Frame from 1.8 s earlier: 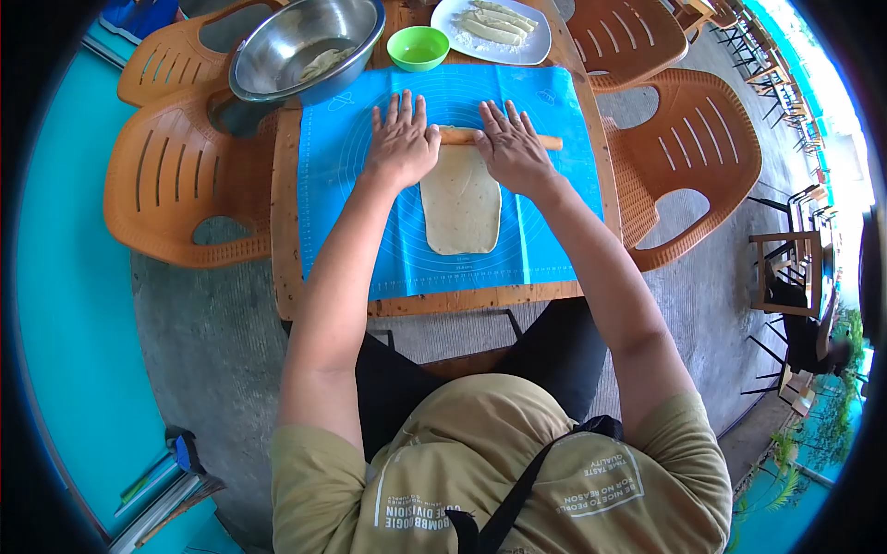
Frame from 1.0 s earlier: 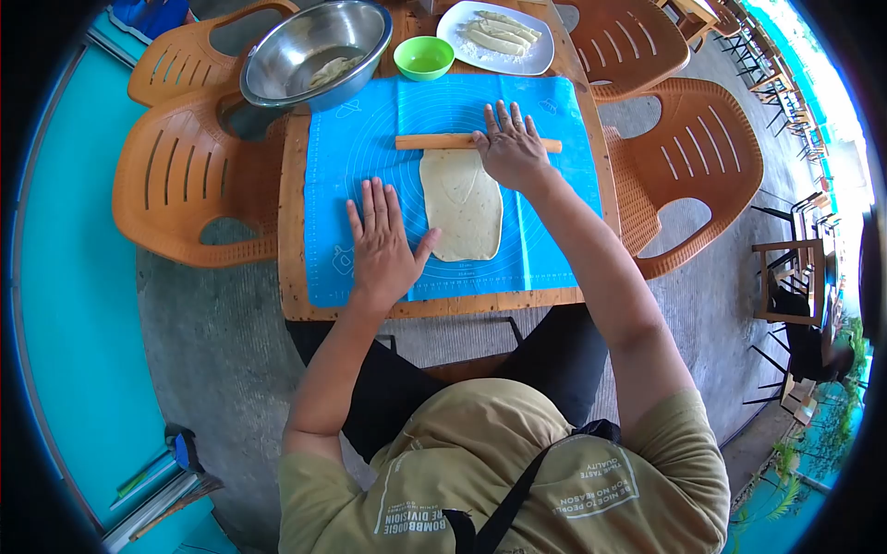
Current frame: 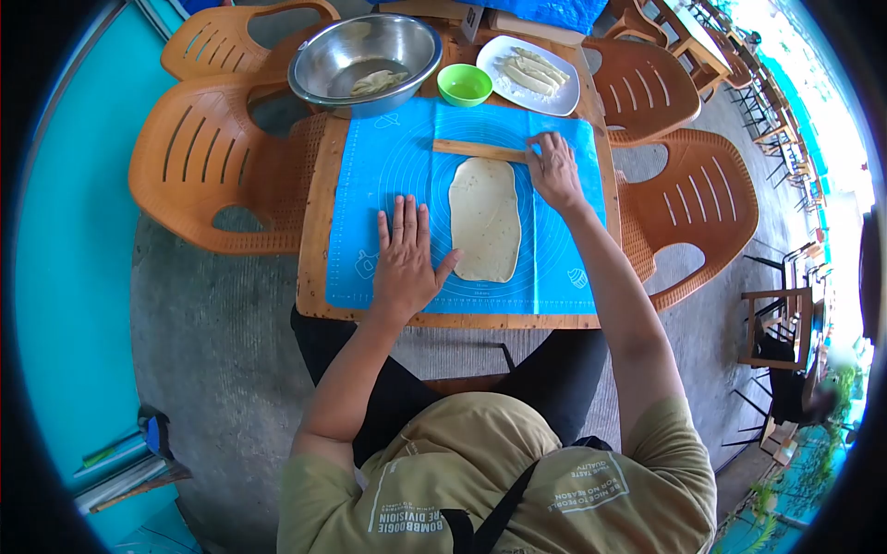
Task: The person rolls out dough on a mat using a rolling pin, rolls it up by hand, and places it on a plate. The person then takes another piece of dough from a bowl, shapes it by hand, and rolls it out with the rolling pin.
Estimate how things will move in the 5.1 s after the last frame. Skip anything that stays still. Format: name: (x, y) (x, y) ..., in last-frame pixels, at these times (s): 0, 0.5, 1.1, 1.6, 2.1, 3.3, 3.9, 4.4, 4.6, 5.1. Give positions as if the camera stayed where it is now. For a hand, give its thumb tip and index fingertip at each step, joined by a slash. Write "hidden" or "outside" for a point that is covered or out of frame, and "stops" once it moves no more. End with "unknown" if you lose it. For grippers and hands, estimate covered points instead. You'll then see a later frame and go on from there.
wooden rolling pin: (504, 154) (503, 148) (495, 178) (490, 165) (490, 157) (494, 143) (502, 135) (517, 193) (517, 192) (520, 177)
right hand: (530, 145)/(533, 135) (531, 159)/(529, 143) (519, 181)/(523, 152) (516, 156)/(524, 133) (515, 140)/(527, 123) (526, 138)/(529, 130) (535, 145)/(535, 132) (544, 206)/(548, 191) (541, 208)/(553, 181) (544, 179)/(563, 155)

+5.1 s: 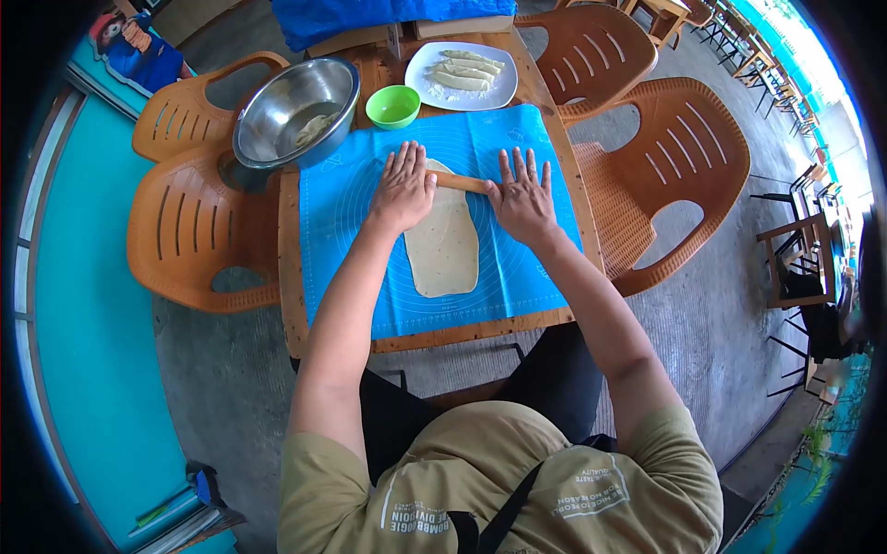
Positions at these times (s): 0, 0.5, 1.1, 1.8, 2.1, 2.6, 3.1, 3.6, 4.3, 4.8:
wooden rolling pin: (466, 183) (469, 174) (473, 167) (469, 156) (464, 154) (465, 154) (430, 201) (429, 190) (426, 172) (429, 162)
left hand: (433, 170)/(417, 142) (440, 151)/(420, 129) (443, 137)/(426, 119) (417, 151)/(422, 133) (384, 183)/(384, 164) (378, 253)/(370, 229) (392, 244)/(378, 211) (397, 223)/(378, 197) (392, 183)/(366, 163) (387, 157)/(362, 145)
right hand: (488, 179)/(505, 149) (491, 158)/(510, 133) unknown

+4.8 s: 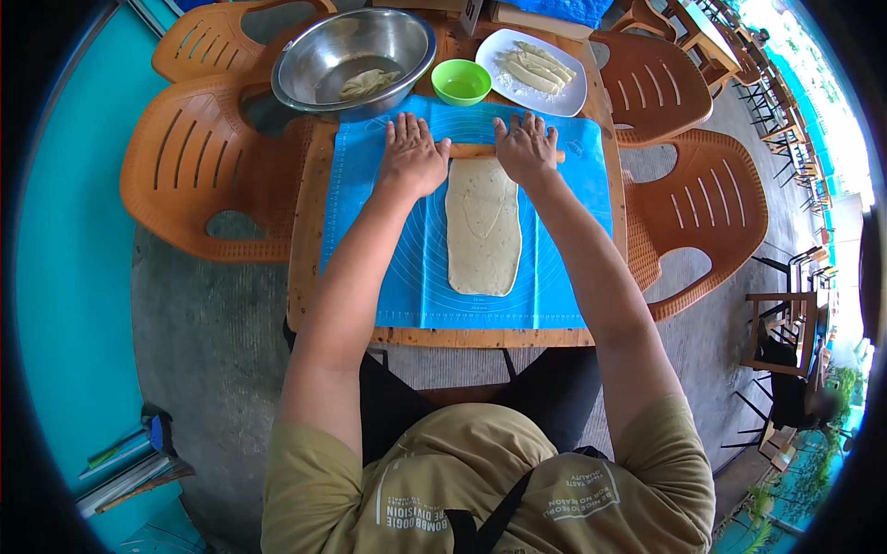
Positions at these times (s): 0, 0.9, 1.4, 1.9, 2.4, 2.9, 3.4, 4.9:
wooden rolling pin: (485, 151) (484, 139) (489, 129) (505, 175) (494, 199) (494, 220) (502, 225) (509, 270)
left hand: (445, 134)/(416, 113) (444, 114)/(425, 103) (438, 123)/(425, 103) (435, 188)/(425, 154) (450, 204)/(443, 168) (444, 238)/(442, 202) (443, 241)/(448, 200) (452, 302)/(455, 260)
right hand: (495, 119)/(515, 112) (518, 135)/(521, 128) (524, 131)/(520, 117) (549, 186)/(547, 172) (533, 211)/(533, 181) (534, 234)/(536, 202) (519, 238)/(523, 201) (527, 296)/(534, 259)

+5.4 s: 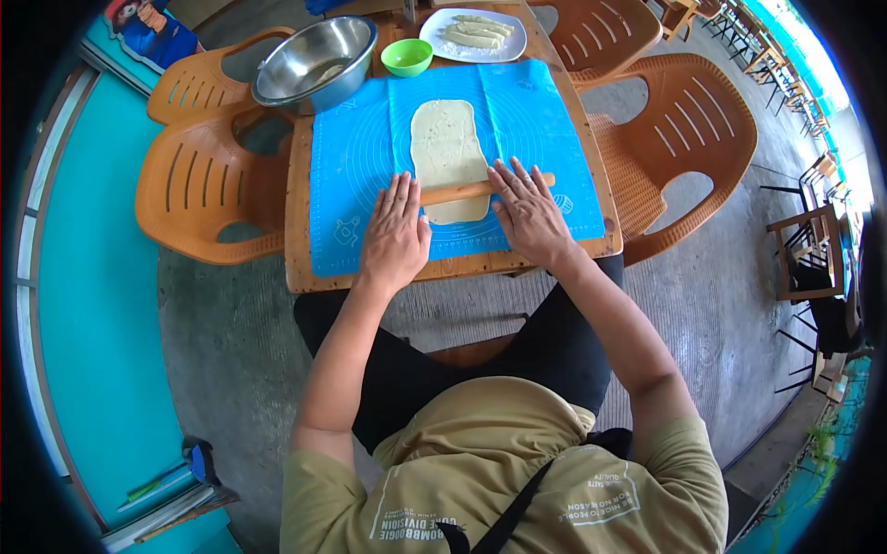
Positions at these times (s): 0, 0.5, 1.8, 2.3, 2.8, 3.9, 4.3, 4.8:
wooden rolling pin: (475, 188) (481, 200) (499, 225) (485, 242) (466, 189) (477, 214) (488, 222) (482, 238)
left hand: (422, 212)/(410, 175) (427, 248)/(420, 200) (441, 282)/(431, 229) (429, 264)/(430, 232) (410, 204)/(412, 182) (433, 248)/(420, 210) (445, 267)/(424, 229) (441, 274)/(433, 237)
right hand: (498, 199)/(495, 165) (505, 221)/(500, 187) (516, 253)/(511, 217) (526, 243)/(517, 218) (511, 187)/(502, 172) (515, 222)/(507, 192) (522, 238)/(513, 208) (529, 244)/(518, 217)

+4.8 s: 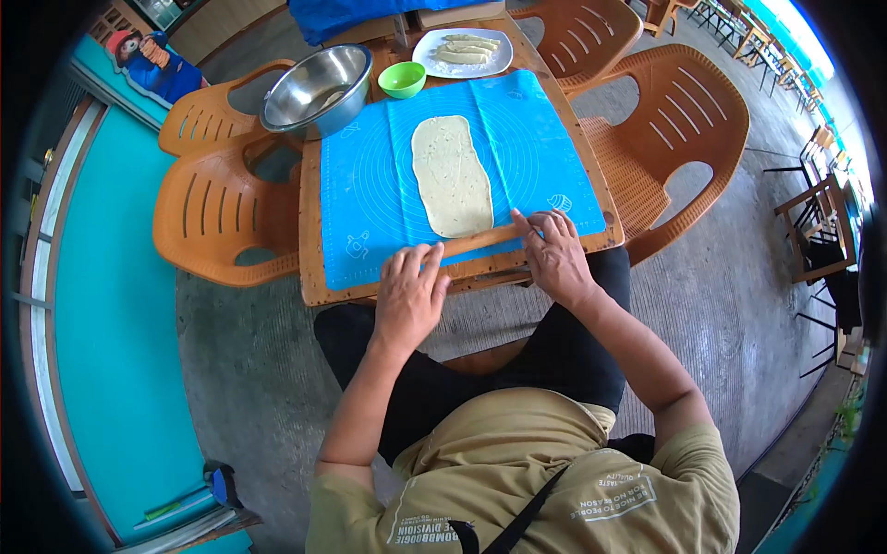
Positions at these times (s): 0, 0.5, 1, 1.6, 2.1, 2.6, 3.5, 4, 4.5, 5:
wooden rolling pin: (484, 240) (460, 219) (456, 213) (448, 200) (446, 177) (437, 169) (443, 136) (430, 134) (436, 115) (433, 113)
left hand: (447, 276)/(437, 241) (414, 238)/(410, 217) (434, 233)/(420, 200) (455, 280)/(434, 250) (464, 289)/(436, 251) stops
right hand: (530, 242)/(516, 216) (509, 212)/(497, 193) (467, 234)/(461, 196) (449, 212)/(439, 176) (426, 164)/(430, 132) (419, 162)/(428, 126) (413, 110)/(433, 91) (428, 152)/(432, 120) (418, 108)/(434, 86) (457, 105)/(453, 89)

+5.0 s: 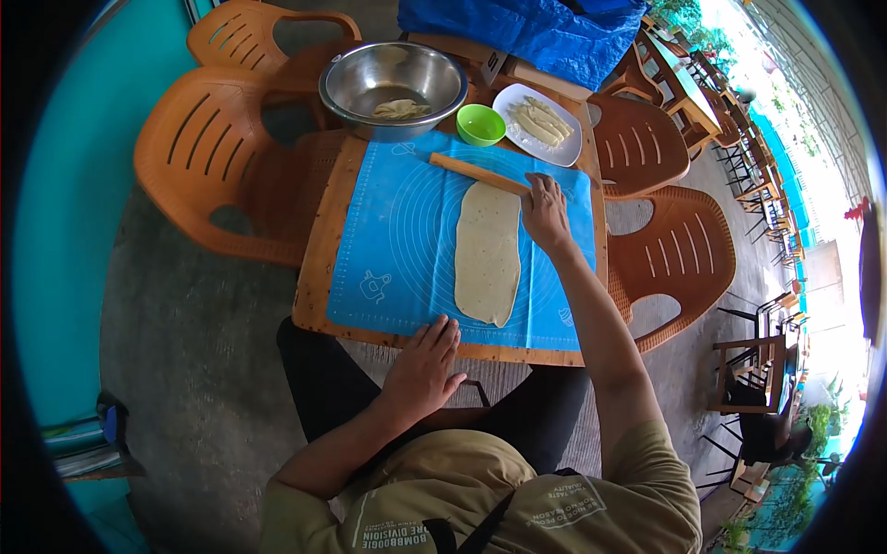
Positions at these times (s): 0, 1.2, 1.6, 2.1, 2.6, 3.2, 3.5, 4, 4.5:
wooden rolling pin: (499, 181) (503, 174) (503, 230) (501, 246) (500, 265) (498, 280) (502, 295) (502, 305) (497, 323)
left hand: (464, 375)/(456, 330) (467, 372)/(459, 329) (468, 347)/(459, 311) (455, 241)/(452, 206) (452, 280)/(451, 246) (462, 298)/(460, 256) (461, 328)/(463, 284) (466, 332)/(462, 284) (464, 366)/(463, 317)
right hand: (526, 188)/(529, 169) (539, 188)/(542, 176) (547, 241)/(551, 227) (535, 262)/(535, 230) (533, 296)/(534, 263) (532, 304)/(537, 270) (536, 325)/(538, 291) (531, 330)/(539, 294) (537, 341)/(537, 312)

